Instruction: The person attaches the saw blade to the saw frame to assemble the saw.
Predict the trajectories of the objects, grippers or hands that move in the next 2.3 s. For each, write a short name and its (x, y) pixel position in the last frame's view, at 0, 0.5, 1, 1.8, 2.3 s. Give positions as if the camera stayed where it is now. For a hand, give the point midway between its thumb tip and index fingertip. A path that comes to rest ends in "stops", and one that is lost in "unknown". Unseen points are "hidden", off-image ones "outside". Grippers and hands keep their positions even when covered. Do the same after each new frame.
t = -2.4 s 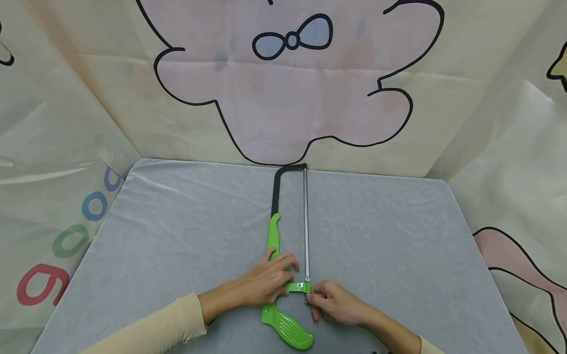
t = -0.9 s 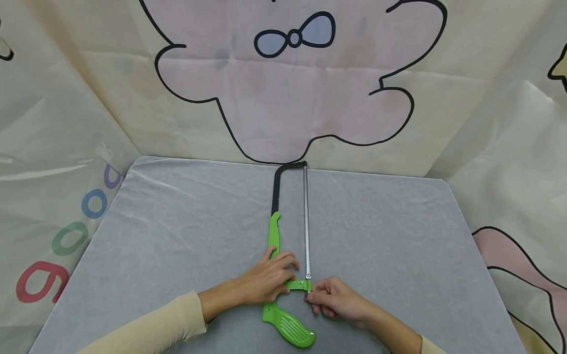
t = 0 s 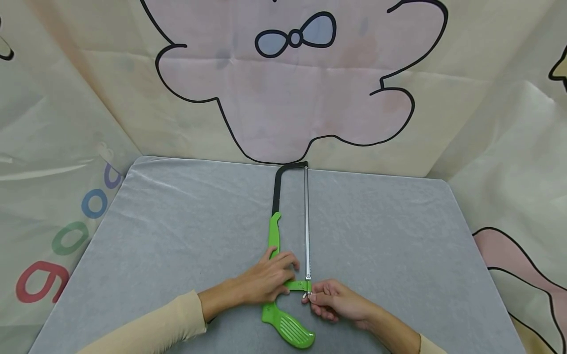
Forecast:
right hand: (311, 305) (312, 305) (313, 306) (319, 304) (345, 249)

